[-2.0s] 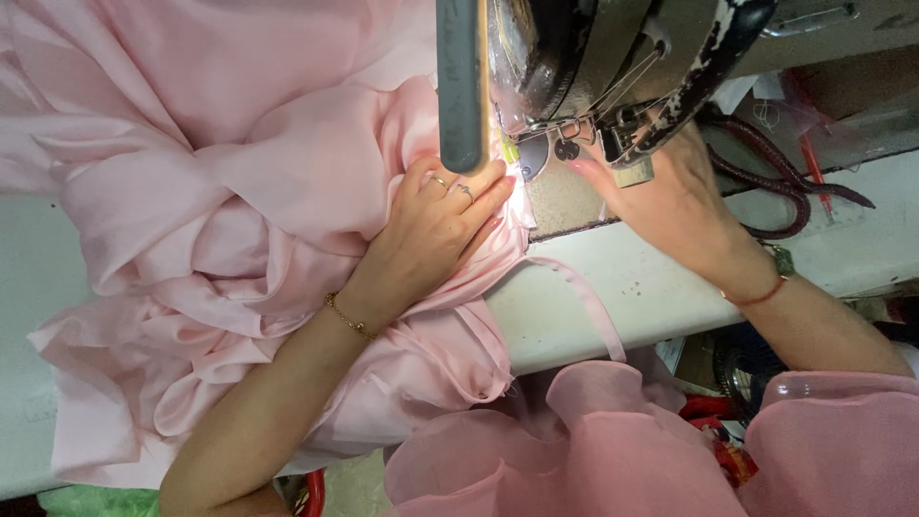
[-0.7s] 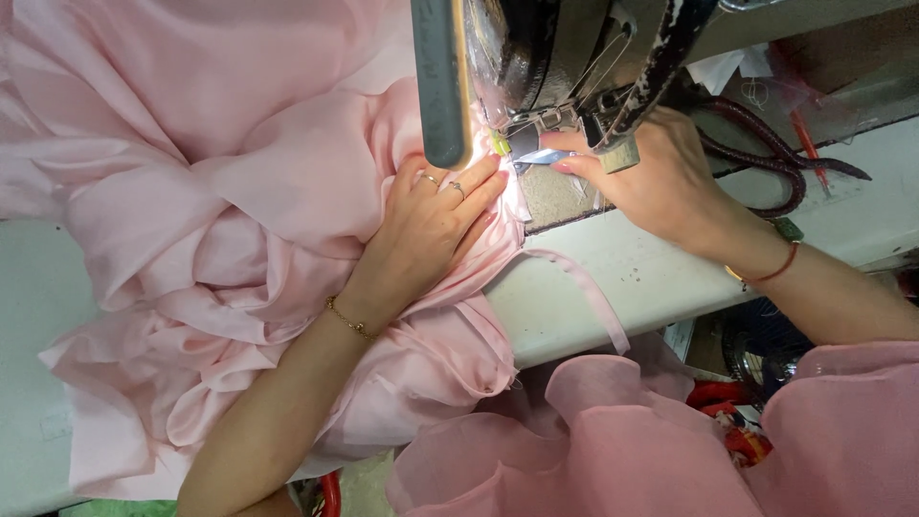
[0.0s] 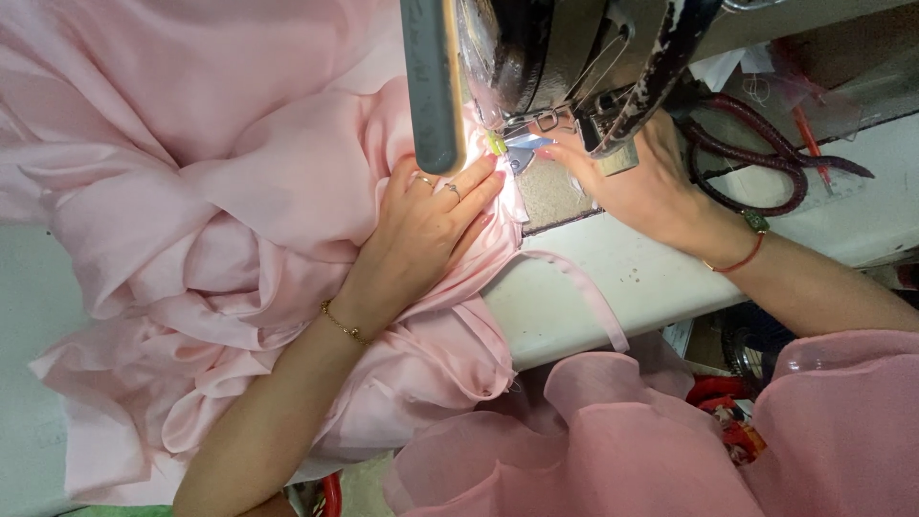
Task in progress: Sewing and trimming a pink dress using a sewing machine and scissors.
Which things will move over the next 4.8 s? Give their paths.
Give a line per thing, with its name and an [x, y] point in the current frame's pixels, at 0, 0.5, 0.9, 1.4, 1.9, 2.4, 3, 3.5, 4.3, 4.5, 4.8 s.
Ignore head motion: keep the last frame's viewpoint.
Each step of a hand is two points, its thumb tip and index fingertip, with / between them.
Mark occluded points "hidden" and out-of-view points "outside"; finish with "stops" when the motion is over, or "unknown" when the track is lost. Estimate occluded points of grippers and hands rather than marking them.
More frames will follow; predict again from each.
pink satin dress: [270, 215] [265, 218] [254, 229] [253, 232] [254, 234] [252, 233] [253, 228] [252, 225] [256, 231] stops
metal thread snips: [540, 144] [539, 142] hidden hidden hidden hidden hidden hidden [638, 151] stops
left hand: [488, 217]/[502, 178] [486, 218]/[498, 179] [479, 219]/[488, 182] [479, 220]/[488, 179] [475, 213]/[485, 180] [472, 214]/[483, 192] [469, 250]/[476, 227] [489, 244]/[484, 232] [483, 247]/[487, 227] [474, 212]/[473, 199] [487, 215]/[485, 194]
right hand: [544, 156]/[546, 131] [543, 154]/[551, 134] [558, 150]/[582, 130] [544, 171]/[541, 142] [531, 198]/[506, 176] [529, 191]/[510, 167] [525, 193]/[512, 174] [515, 229]/[499, 184] [536, 223]/[525, 214] [521, 208]/[514, 195] [520, 193]/[512, 180]

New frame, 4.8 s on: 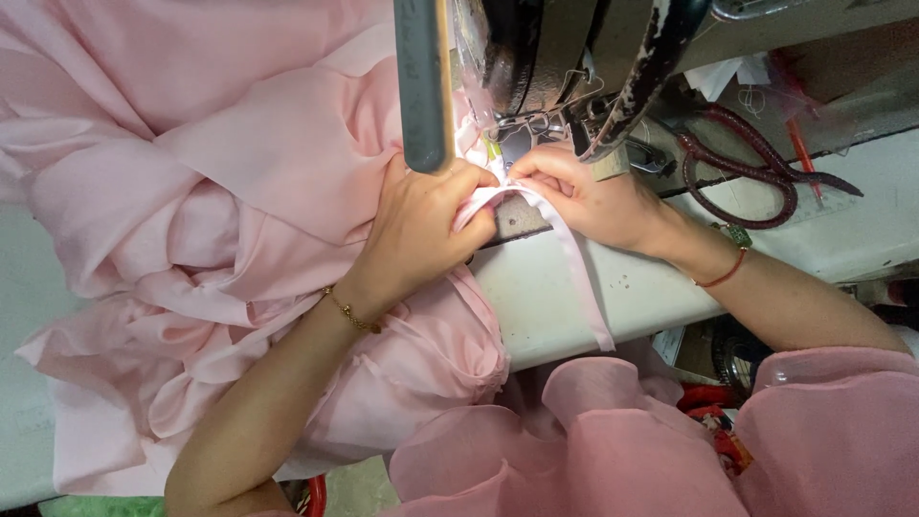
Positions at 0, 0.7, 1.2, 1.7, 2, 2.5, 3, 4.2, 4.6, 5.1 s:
left hand: [491, 212]/[489, 192] [449, 172]/[457, 157] [465, 201]/[494, 185] [475, 264]/[499, 214] [473, 263]/[502, 219] [468, 259]/[505, 220] [469, 236]/[498, 203] [480, 221]/[497, 183] [477, 210]/[493, 176] [476, 201]/[491, 167]
right hand: [525, 192]/[518, 179] [527, 163]/[527, 157] [533, 207]/[517, 195] [535, 237]/[533, 219] [538, 230]/[523, 210] [534, 239]/[522, 217] [538, 222]/[515, 198] [536, 200]/[521, 179] [537, 193]/[520, 168] [536, 194]/[521, 171]

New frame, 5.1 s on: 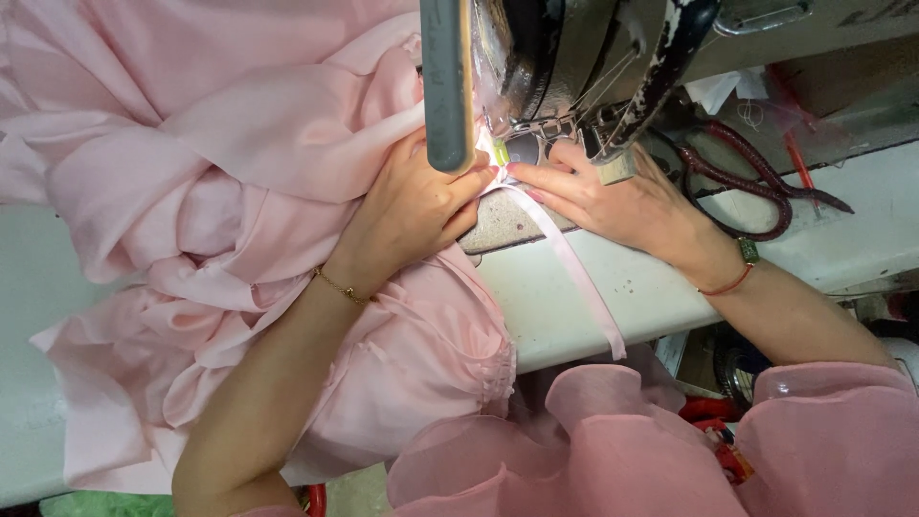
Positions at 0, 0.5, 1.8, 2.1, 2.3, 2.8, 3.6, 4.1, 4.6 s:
metal thread snips: [635, 158] [635, 158] [635, 158] [635, 158] [635, 158] [590, 136] [615, 124] [660, 124] [660, 124]
left hand: [478, 204]/[493, 171] [482, 200]/[498, 179] [464, 216]/[482, 186] [452, 231]/[470, 195] [457, 236]/[469, 186] [432, 230]/[444, 195] [436, 267]/[414, 235] [395, 119]/[376, 131] [493, 142]/[478, 114]

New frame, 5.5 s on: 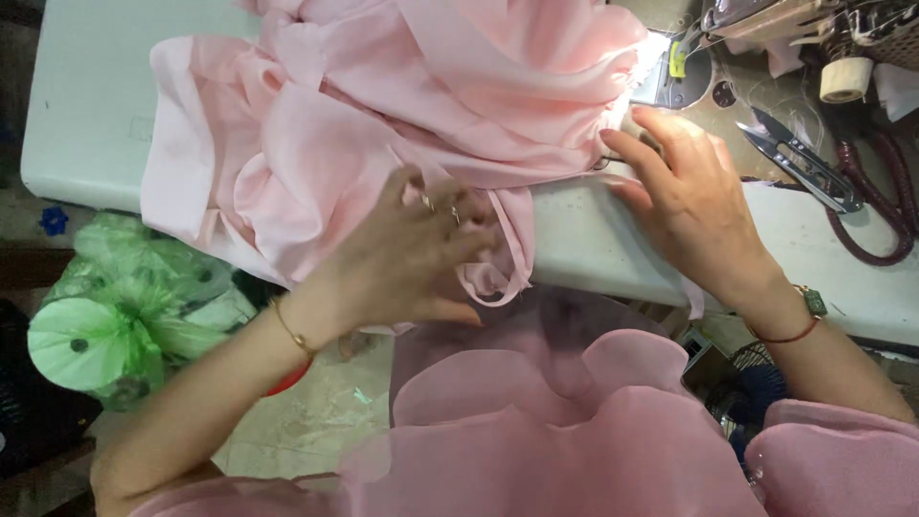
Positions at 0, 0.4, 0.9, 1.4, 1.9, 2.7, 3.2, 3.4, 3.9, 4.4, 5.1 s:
pink satin dress: [395, 122] [399, 121] [409, 127] [432, 106] [423, 101] [433, 71] [432, 69] [439, 68] [449, 74] [444, 75] [431, 88]
metal thread snips: [798, 159] [798, 159] [798, 159] [798, 159] [798, 159] [798, 159] [798, 159] [798, 159] [780, 150] [724, 221] [718, 203]
left hand: [474, 318]/[487, 243] [461, 195]/[470, 199] [501, 182]/[503, 163] [625, 189]/[652, 163] [604, 113]/[588, 95] [593, 144]/[631, 83] [620, 195]/[644, 92] [626, 193]/[656, 94] [625, 181]/[661, 80] [615, 158]/[661, 78] [594, 136]/[664, 54]
right hand: [618, 195]/[610, 135] [559, 252]/[538, 234] [629, 212]/[618, 193] [644, 215]/[628, 180] [676, 199]/[675, 170] [636, 233]/[643, 198] [670, 161]/[693, 92] [669, 154]/[695, 96] [775, 172]/[805, 112] [678, 228]/[692, 179] [686, 197]/[701, 129]

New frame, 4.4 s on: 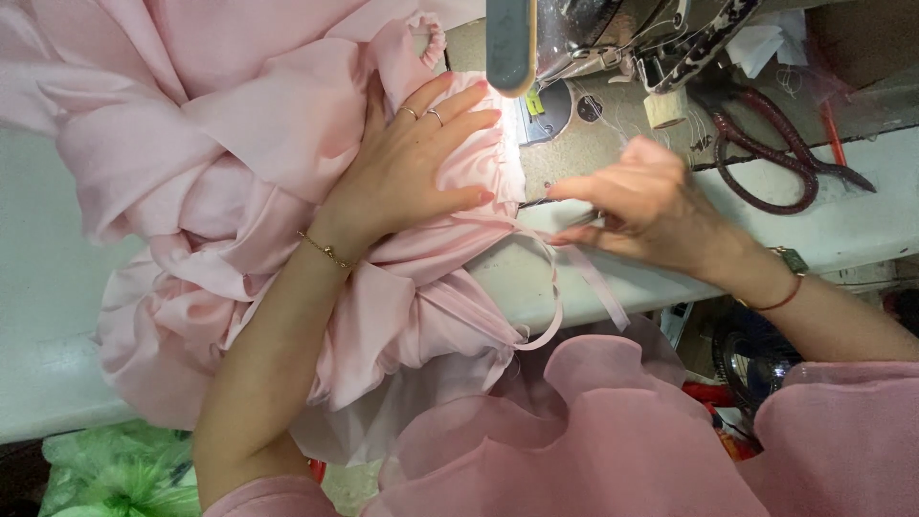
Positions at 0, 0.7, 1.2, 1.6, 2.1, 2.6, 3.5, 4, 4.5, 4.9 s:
pink satin dress: [294, 194] [278, 217] [303, 238] [299, 251] [262, 250] [253, 241] [244, 258] [258, 264] [249, 256] [235, 272]
metal thread snips: [603, 218] [584, 210] [652, 159] stops
left hand: [482, 202]/[490, 122] [448, 195]/[468, 114] [319, 304]/[318, 270] [322, 386]/[300, 364] [151, 301]/[140, 272] [268, 193]/[291, 199] [221, 157]/[199, 128] [256, 168]/[230, 137] [229, 130]/[197, 123] [86, 76]/[83, 129]
right hand: [560, 244]/[552, 199] [557, 213]/[540, 154] [506, 312]/[480, 271] [476, 252]/[474, 208] [335, 89]/[344, 105] [319, 102]/[272, 120] [270, 185]/[242, 166] [301, 193]/[280, 185] [250, 164]/[246, 163] [320, 254]/[321, 245]

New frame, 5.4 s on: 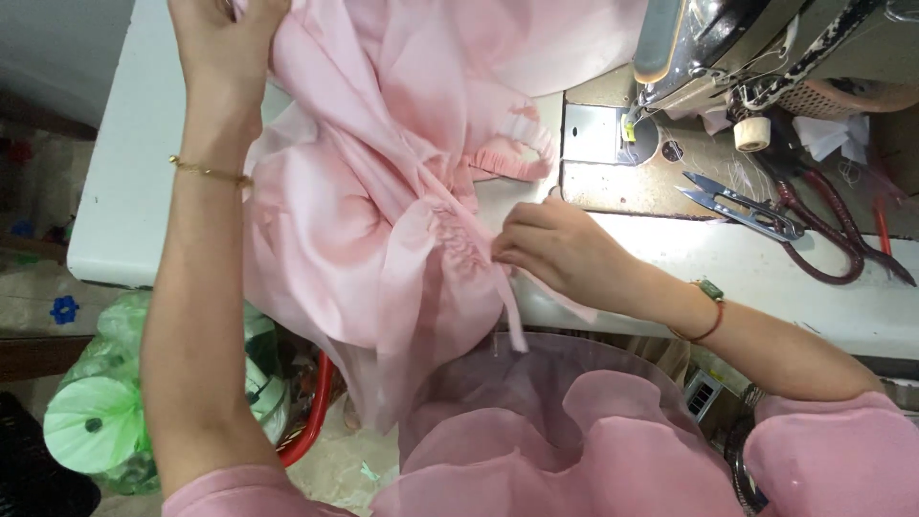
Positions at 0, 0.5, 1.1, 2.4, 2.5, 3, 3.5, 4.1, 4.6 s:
pink satin dress: [395, 180] [403, 183] [412, 163] [431, 168] [434, 168] [438, 175] [432, 167] [425, 161] [416, 164]
left hand: outside [307, 5]/[304, 22] outside/[232, 16] [529, 261]/[524, 209] [527, 244]/[528, 186] [558, 251]/[537, 177] [531, 255]/[517, 192] [538, 196]/[523, 185] [544, 211]/[563, 193]
right hand: [504, 267]/[501, 254] [506, 174]/[491, 180] [614, 63]/[583, 62] [562, 293]/[577, 238] [560, 295]/[575, 240] [655, 223]/[660, 191] [608, 233]/[607, 207] [586, 214]/[596, 201] [578, 219]/[590, 196]

